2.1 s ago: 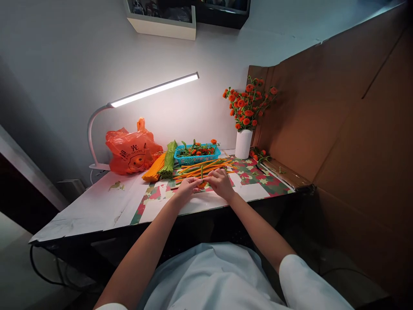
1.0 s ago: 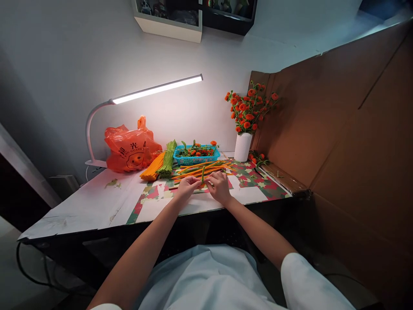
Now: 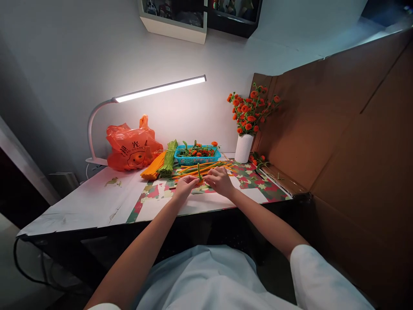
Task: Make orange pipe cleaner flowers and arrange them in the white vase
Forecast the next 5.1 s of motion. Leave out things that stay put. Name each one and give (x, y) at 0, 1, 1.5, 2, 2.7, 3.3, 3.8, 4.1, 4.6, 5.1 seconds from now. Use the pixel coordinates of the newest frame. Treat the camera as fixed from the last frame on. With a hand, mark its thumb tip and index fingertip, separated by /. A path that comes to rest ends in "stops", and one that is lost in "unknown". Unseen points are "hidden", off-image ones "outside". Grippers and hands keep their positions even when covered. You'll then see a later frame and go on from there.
orange pipe cleaner flower with green stem: (201, 178) (201, 179) (201, 183) (201, 180) (201, 180) (202, 178) (205, 183) (207, 184) (206, 183) (203, 183)
right hand: (205, 179)/(203, 180) (203, 177)/(204, 179) (201, 184)/(200, 180) (198, 182)/(199, 179) (202, 179)/(204, 184) (201, 175)/(203, 181) (207, 184)/(208, 189) (206, 185)/(208, 189) (204, 182)/(206, 184) (204, 185)/(202, 185)

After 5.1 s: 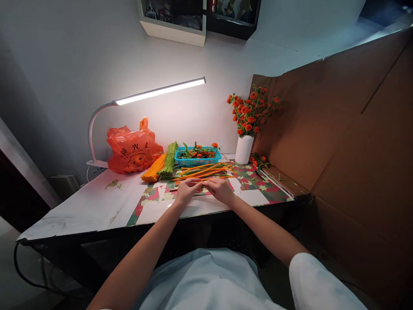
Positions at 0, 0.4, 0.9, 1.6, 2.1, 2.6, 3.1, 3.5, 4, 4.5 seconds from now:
left hand: (204, 183)/(202, 181) (206, 186)/(204, 189) (206, 185)/(207, 186) (206, 185)/(208, 188) (207, 185)/(208, 182) (207, 185)/(206, 180) (204, 180)/(206, 183) (207, 184)/(205, 181) (206, 185)/(205, 181) (203, 181)/(200, 178)
right hand: (205, 186)/(202, 187) (207, 186)/(210, 190) (207, 184)/(209, 184) (206, 187)/(208, 187) (206, 183)/(208, 187) (205, 183)/(209, 186) (208, 181)/(207, 183) (206, 182)/(208, 186) (205, 184)/(208, 185) (203, 181)/(205, 183)

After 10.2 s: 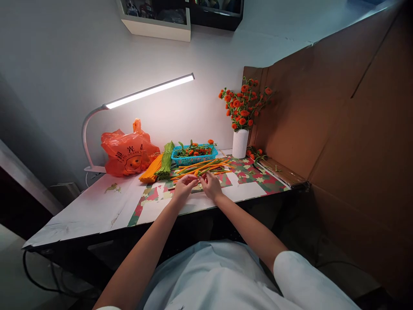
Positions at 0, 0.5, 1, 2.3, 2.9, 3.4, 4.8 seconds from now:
right hand: (200, 177)/(199, 178) (199, 179)/(198, 179) (198, 182)/(200, 182) (201, 181)/(203, 186) (200, 181)/(202, 186) stops

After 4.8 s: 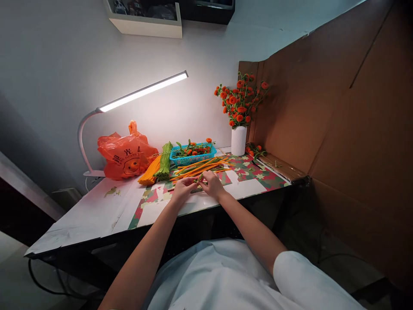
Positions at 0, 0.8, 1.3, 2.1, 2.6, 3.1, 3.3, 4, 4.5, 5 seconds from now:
left hand: (201, 183)/(199, 179) (199, 180)/(200, 180) (200, 181)/(200, 179) (199, 179)/(198, 179) (196, 180)/(195, 187) (199, 180)/(201, 182) (201, 181)/(201, 184) (194, 175)/(194, 179) (200, 179)/(200, 175) (200, 178)/(199, 180)

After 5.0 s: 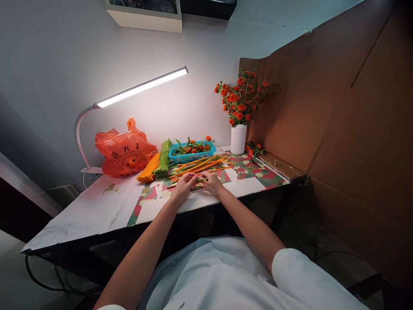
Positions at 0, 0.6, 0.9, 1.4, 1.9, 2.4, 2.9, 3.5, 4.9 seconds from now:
left hand: (199, 176)/(198, 178) (198, 174)/(196, 177) (197, 175)/(196, 173) (197, 177)/(196, 174) (190, 178)/(193, 177) (197, 177)/(196, 177) (199, 180)/(198, 179) stops

